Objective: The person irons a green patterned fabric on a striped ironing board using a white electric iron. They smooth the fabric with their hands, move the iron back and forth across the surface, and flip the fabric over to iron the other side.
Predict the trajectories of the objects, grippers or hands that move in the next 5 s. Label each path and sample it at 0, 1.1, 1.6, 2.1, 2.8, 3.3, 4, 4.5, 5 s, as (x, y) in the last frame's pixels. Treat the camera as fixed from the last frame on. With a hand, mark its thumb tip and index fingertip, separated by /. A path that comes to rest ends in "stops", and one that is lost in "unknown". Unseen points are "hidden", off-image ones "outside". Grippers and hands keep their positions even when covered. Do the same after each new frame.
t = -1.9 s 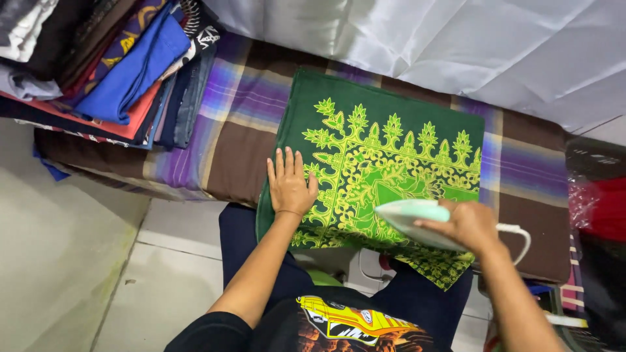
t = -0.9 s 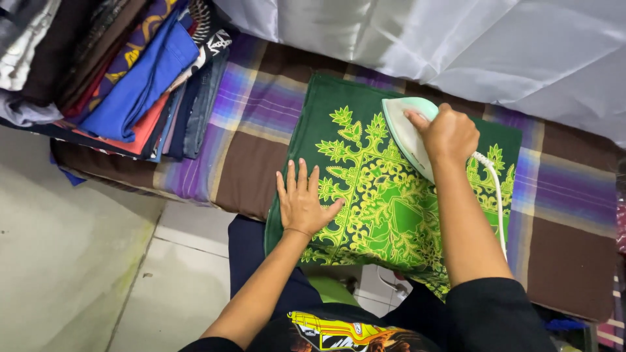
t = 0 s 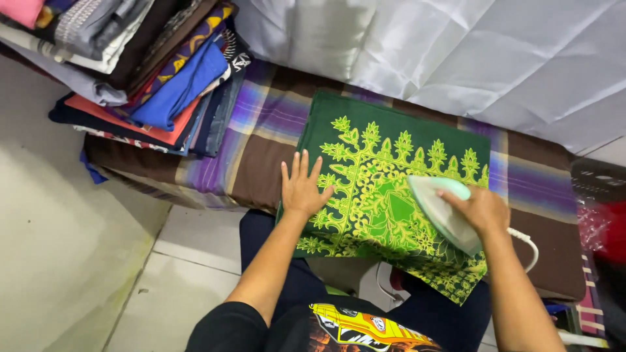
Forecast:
white and mint electric iron: (446, 208) (341, 102) (377, 125) (457, 199) (378, 123) (376, 110) (464, 191) (323, 173) (391, 205)
left hand: (335, 188)/(319, 159) (297, 169)/(293, 145) (299, 171)/(300, 154) (311, 176)/(299, 152) (311, 174)/(299, 152) (310, 173)/(298, 152) (304, 172)/(298, 152) (284, 168)/(269, 146) (309, 181)/(279, 147)
right hand: (436, 193)/(459, 204) (331, 96)/(359, 95) (367, 112)/(394, 116) (455, 186)/(472, 186) (368, 119)/(397, 117) (364, 102)/(391, 103) (462, 171)/(491, 194) (312, 169)/(337, 162) (378, 198)/(398, 192)

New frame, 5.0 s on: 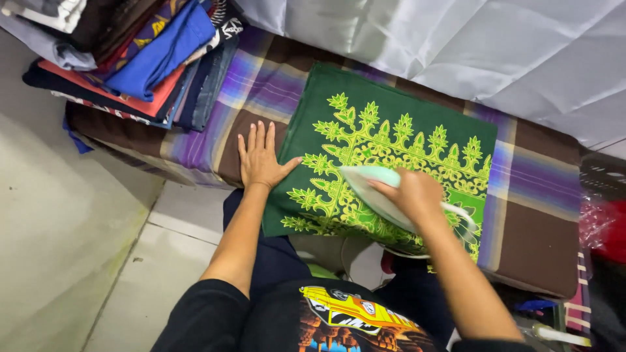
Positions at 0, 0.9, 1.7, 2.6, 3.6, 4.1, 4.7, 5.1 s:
white and mint electric iron: (381, 193) (350, 182) (486, 169) (369, 187) (530, 210) stops
green patterned fabric: (386, 164) (386, 164) (386, 164) (386, 164) (386, 164) (386, 164) (385, 167) (383, 183)
left hand: (301, 162)/(271, 124) (281, 146)/(273, 125) (281, 146)/(274, 124) (295, 151)/(265, 122) (289, 150)/(282, 122) (287, 181)/(279, 158) (283, 201)/(283, 195) (273, 202)/(277, 201)
right hand: (369, 185)/(392, 179) (342, 181)/(366, 178) (486, 142)/(512, 173) (368, 191)/(377, 181) (379, 206)/(397, 183) (456, 232)/(476, 218) (449, 259)/(467, 261) (448, 273)/(455, 264)

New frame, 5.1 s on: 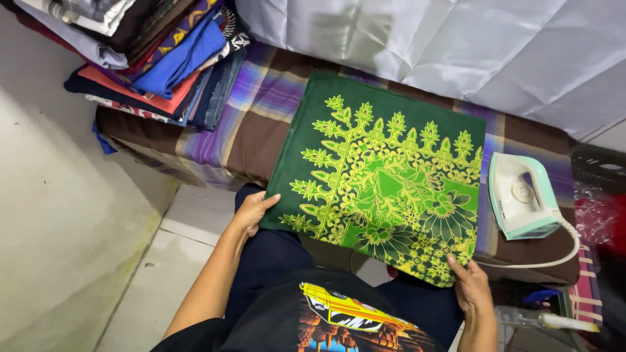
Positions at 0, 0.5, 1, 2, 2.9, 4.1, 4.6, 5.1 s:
white and mint electric iron: (523, 194) (523, 194) (523, 194) (521, 199) (359, 127) (460, 175) (342, 117) (327, 115)
green patterned fabric: (381, 176) (429, 98) (391, 125) (390, 136) stops
left hand: (279, 196)/(283, 196) (304, 46)/(285, 41) (292, 121)/(289, 121) (326, 165)/(325, 144) (302, 160)/(295, 136) (300, 158)/(291, 135) stops
right hand: (448, 259)/(456, 254) (570, 121)/(576, 118) (463, 184)/(468, 183) (531, 185)/(555, 197) (350, 109)/(370, 116) (460, 154)/(477, 172) (331, 104)/(353, 108) (317, 99)/(339, 101)

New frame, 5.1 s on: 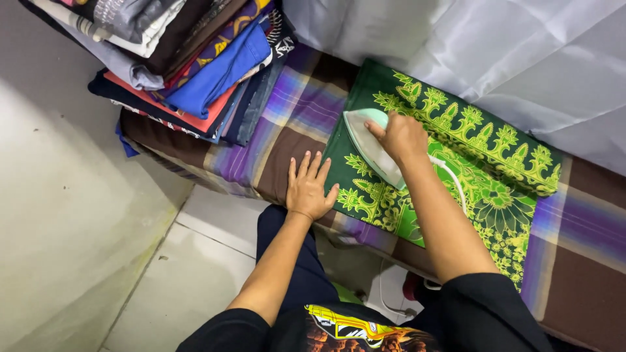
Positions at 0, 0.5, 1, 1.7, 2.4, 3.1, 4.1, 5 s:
white and mint electric iron: (377, 145) (495, 220) (475, 224) (363, 173) (376, 202) (469, 247) (507, 223) (503, 202)
left hand: (338, 186)/(329, 160) (337, 186)/(329, 160) (331, 184)/(324, 161) (323, 187)/(316, 158) (324, 189)/(330, 159) (332, 186)/(336, 167) (327, 189)/(327, 165) (328, 185)/(327, 162)
right hand: (366, 124)/(389, 125) (497, 192)/(521, 214) (477, 203)/(492, 224) (352, 159)/(374, 157) (367, 201)/(380, 185) (466, 242)/(492, 244) (508, 198)/(538, 214) (504, 180)/(522, 193)

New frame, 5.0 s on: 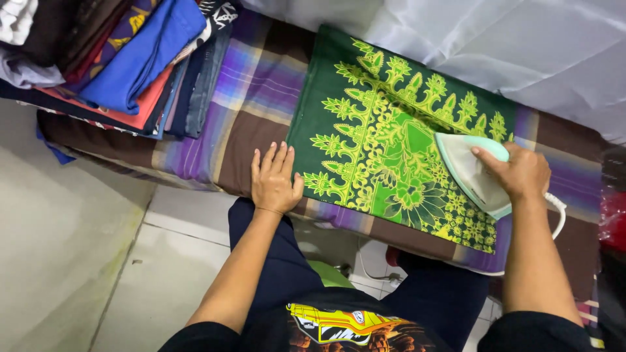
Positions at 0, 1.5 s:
white and mint electric iron: (476, 171) (491, 182)
right hand: (477, 149)/(495, 160) (492, 151)/(516, 175)

